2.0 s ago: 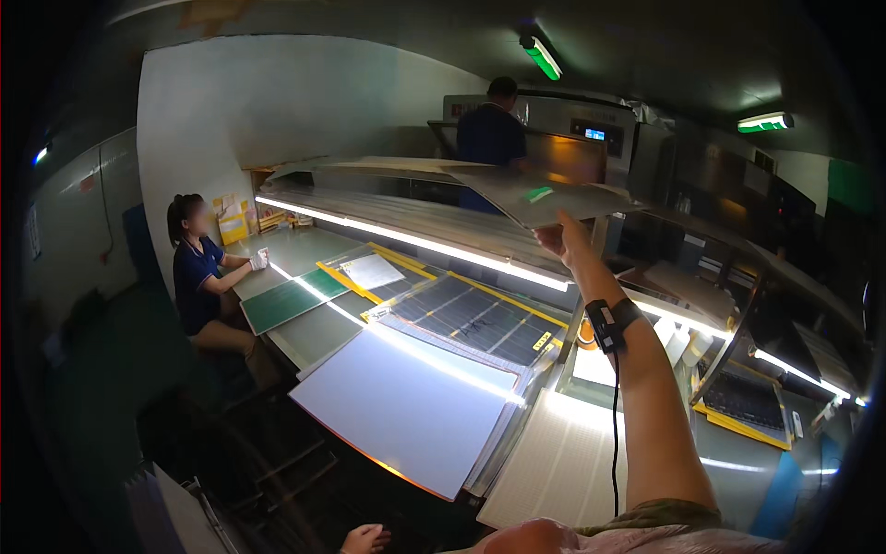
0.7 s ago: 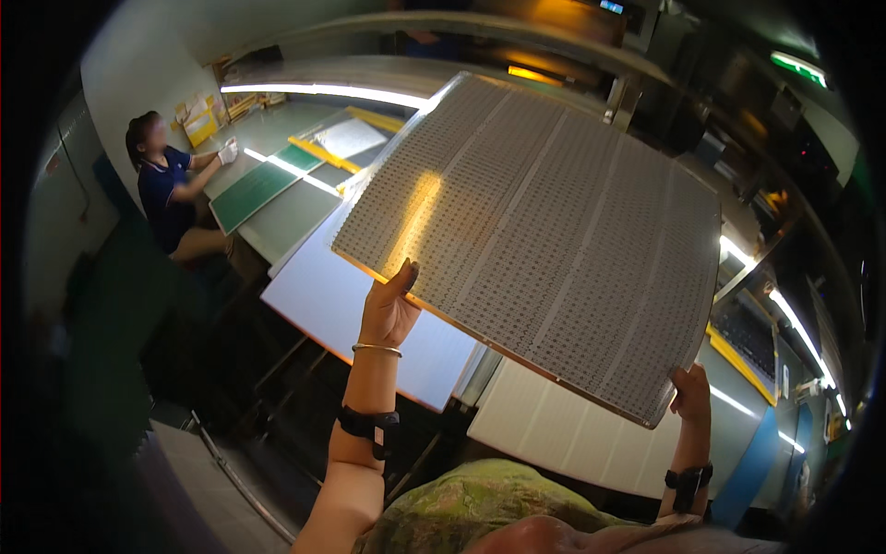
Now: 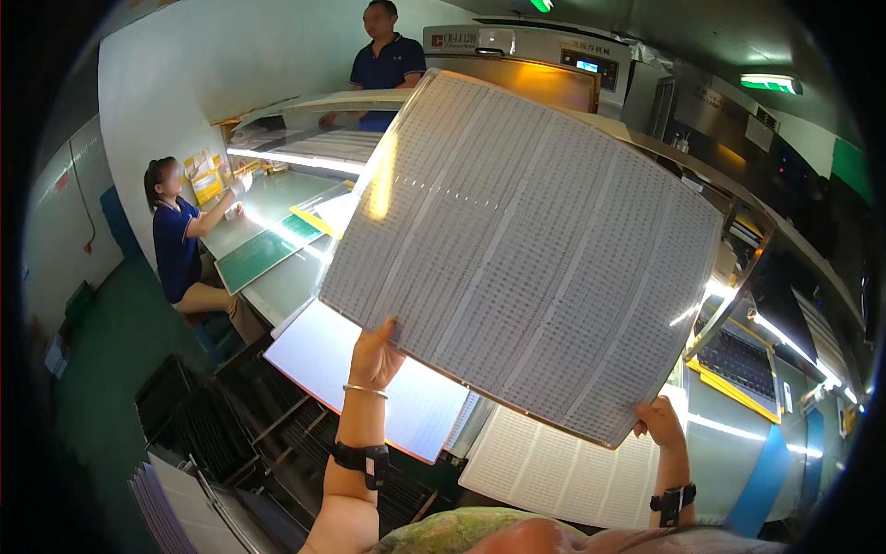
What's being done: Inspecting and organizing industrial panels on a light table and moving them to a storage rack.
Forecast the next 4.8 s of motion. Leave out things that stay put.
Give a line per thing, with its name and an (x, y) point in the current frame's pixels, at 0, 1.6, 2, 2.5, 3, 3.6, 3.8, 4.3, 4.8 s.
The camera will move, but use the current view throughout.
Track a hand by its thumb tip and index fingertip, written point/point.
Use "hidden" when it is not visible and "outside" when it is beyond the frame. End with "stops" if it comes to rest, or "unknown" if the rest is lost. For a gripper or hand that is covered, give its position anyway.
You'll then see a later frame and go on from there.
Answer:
pale blue copper-edged panel: (395, 391) (395, 391) (379, 353) (336, 381) (284, 463) (317, 478) (318, 477) (312, 477) (311, 475)
left hand: (391, 316)/(397, 289) (373, 458)/(384, 466) (379, 420)/(389, 434) (324, 466)/(323, 450) (375, 544)/(377, 543) outside outside outside outside
right hand: (636, 402)/(632, 416) (455, 284)/(450, 285) (423, 463)/(418, 428) (464, 331)/(470, 326) (342, 460)/(357, 461) (373, 492)/(384, 491) (375, 491)/(384, 490) (370, 493)/(379, 490) (367, 490)/(375, 487)

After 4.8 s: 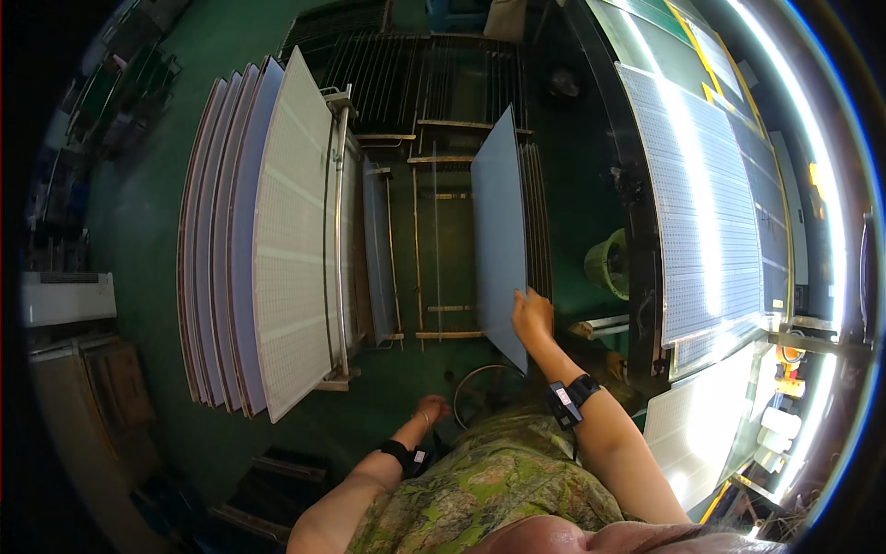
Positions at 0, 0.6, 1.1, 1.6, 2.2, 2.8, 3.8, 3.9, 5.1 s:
panel with cream and pale blue faces: (702, 420) (702, 420) (702, 420) (712, 465) (758, 516) (739, 500) (668, 453) (667, 452) (655, 437)
transparent dot-patterned film: (695, 205) (695, 205) (695, 205) (695, 205) (695, 205) (695, 205) (695, 205) (695, 205) (721, 201)
left hand: (438, 400)/(445, 398) (442, 275)/(433, 282) (632, 370)/(612, 379) (707, 406)/(680, 422) (719, 415)/(696, 414) (721, 454)/(725, 436) (702, 377)/(683, 360) (713, 364)/(692, 348) (673, 257)/(670, 251)
right hand: (517, 292)/(522, 293) (535, 400)/(534, 386) (638, 465)/(676, 442) (651, 493)/(676, 482) unknown

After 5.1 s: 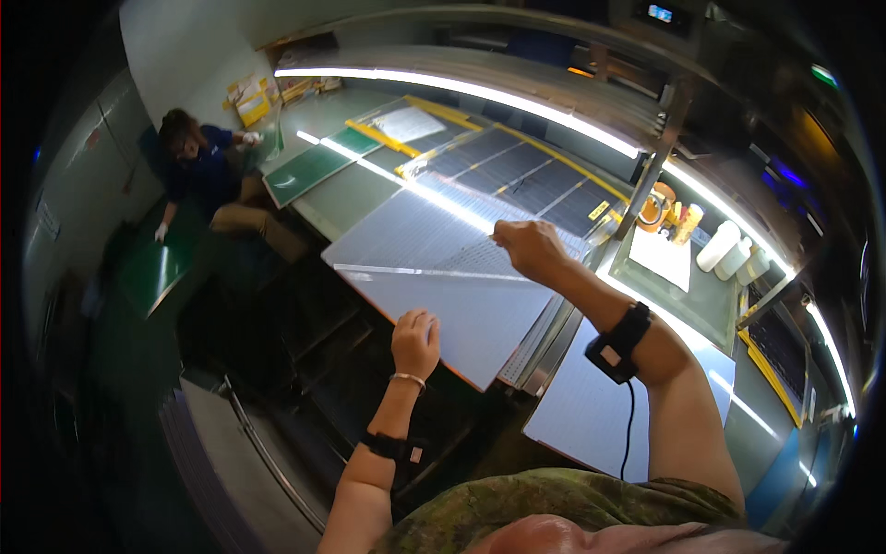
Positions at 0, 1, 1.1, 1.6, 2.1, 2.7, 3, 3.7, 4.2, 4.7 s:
transparent dot-patterned film: (450, 238) (619, 381) (617, 383) (633, 401) (631, 400) (631, 400) (632, 397) (639, 385) (635, 395) (631, 400)
left hand: (431, 322)/(428, 321) (454, 252)/(500, 274) (499, 273)/(521, 296) (573, 304)/(577, 301) (577, 300)/(581, 297) (583, 297)/(586, 293) (585, 299)/(588, 295) (585, 287)/(588, 279) (586, 300)/(590, 294) (581, 298)/(585, 292)
right hand: (501, 239)/(501, 239) (711, 457)/(721, 438) (694, 478)/(702, 468) (678, 509)/(684, 507) (671, 504)/(674, 510) (673, 502)/(685, 505) (675, 501)/(687, 504) (677, 504)/(679, 508) stops

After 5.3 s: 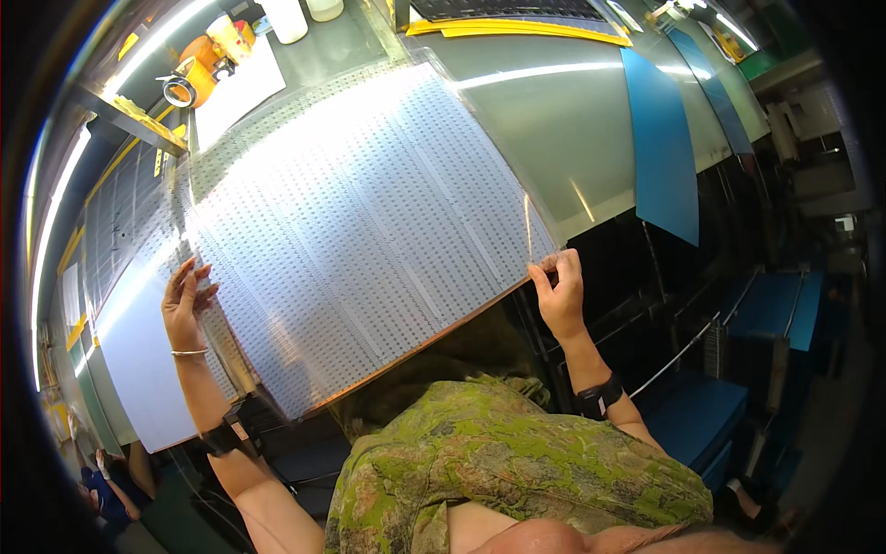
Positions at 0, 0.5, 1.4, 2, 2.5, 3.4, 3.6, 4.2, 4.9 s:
panel with cream and pale blue faces: (363, 235) (363, 235) (363, 235) (363, 235) (363, 235) (363, 235) (363, 235) (386, 242) (197, 4)
transparent dot-patterned film: (363, 233) (346, 242) (345, 235) (348, 237) (346, 239) (354, 224) (360, 204) (389, 248) (176, 10)
left hand: (189, 276)/(192, 262) (210, 235)/(193, 227) (211, 222)/(198, 211) (210, 229)/(200, 217) (210, 228)/(200, 216) (226, 214)/(203, 204) (217, 219)/(187, 220) (277, 310)/(244, 299) (129, 465)/(115, 408)
right hand: (535, 269)/(546, 269) (540, 270)/(552, 271) (543, 267)/(554, 267) (543, 266)/(552, 264) (542, 267)/(551, 268) (404, 104)/(411, 86) (446, 149)/(456, 114) (543, 253)/(524, 249) (613, 149)/(580, 93)

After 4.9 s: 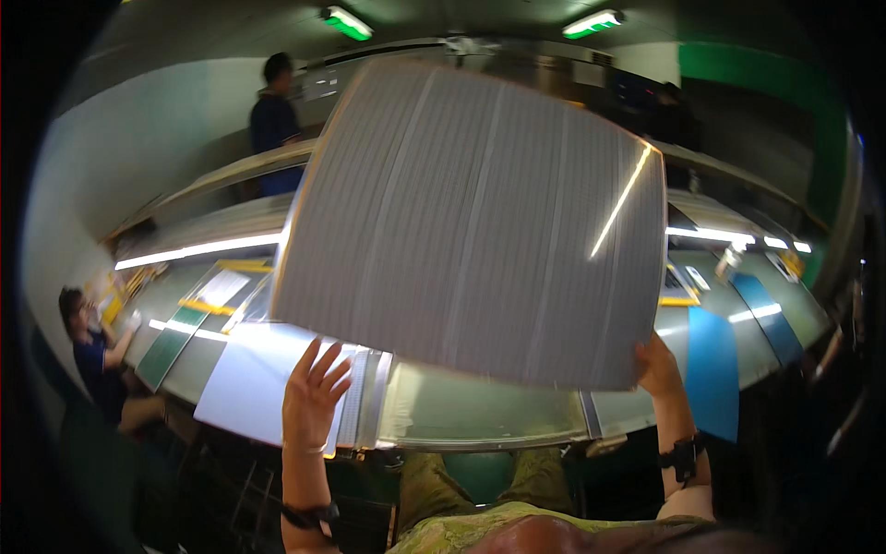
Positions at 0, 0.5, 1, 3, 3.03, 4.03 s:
panel with cream and pale blue faces: (478, 229) (365, 147) hidden hidden hidden hidden
transparent dot-patterned film: (478, 229) (364, 148) hidden hidden hidden hidden
pale blue copper-edged panel: (263, 388) (263, 388) (265, 401) outside outside (276, 546)
left hand: (297, 372)/(321, 351) (308, 463)/(315, 471) (287, 460)/(293, 462) outside outside outside
right hand: (639, 343)/(628, 322) (385, 143)/(383, 145) (338, 346)/(341, 341) (384, 397)/(376, 382) stops

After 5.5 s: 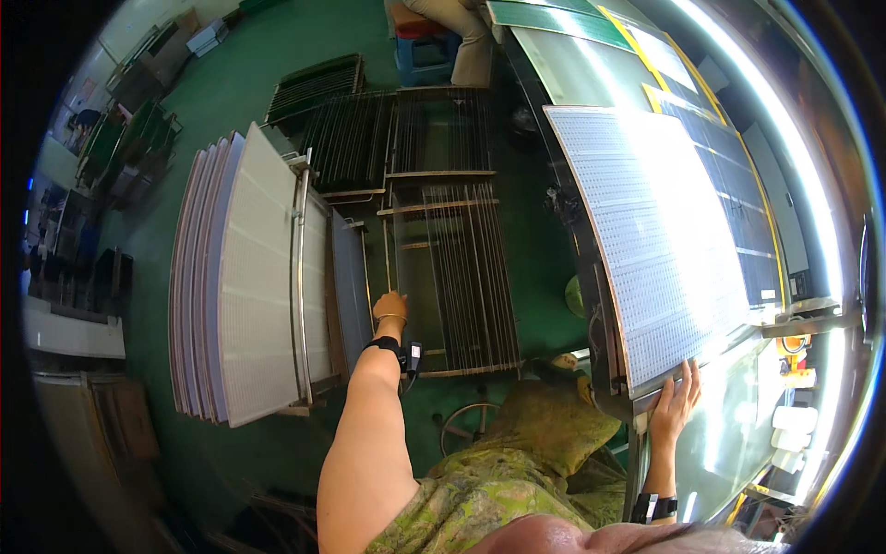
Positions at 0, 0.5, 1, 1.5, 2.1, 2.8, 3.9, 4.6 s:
pale blue copper-edged panel: (352, 284) (352, 284) (352, 284) (352, 284) (352, 284) (349, 279) (327, 258) (607, 292)
left hand: (407, 296)/(396, 299) (401, 300)/(390, 292) (408, 303)/(396, 278) (409, 299)/(400, 277) (400, 300)/(383, 297) (389, 299)/(382, 299) (238, 321)/(242, 327) (385, 329)/(413, 310)
right hand: (673, 383)/(686, 364) (673, 386)/(686, 366) (674, 386)/(686, 366) (674, 385)/(687, 366) (675, 384)/(688, 365) (676, 385)/(688, 366) (657, 378)/(672, 360) (635, 457)/(630, 433)

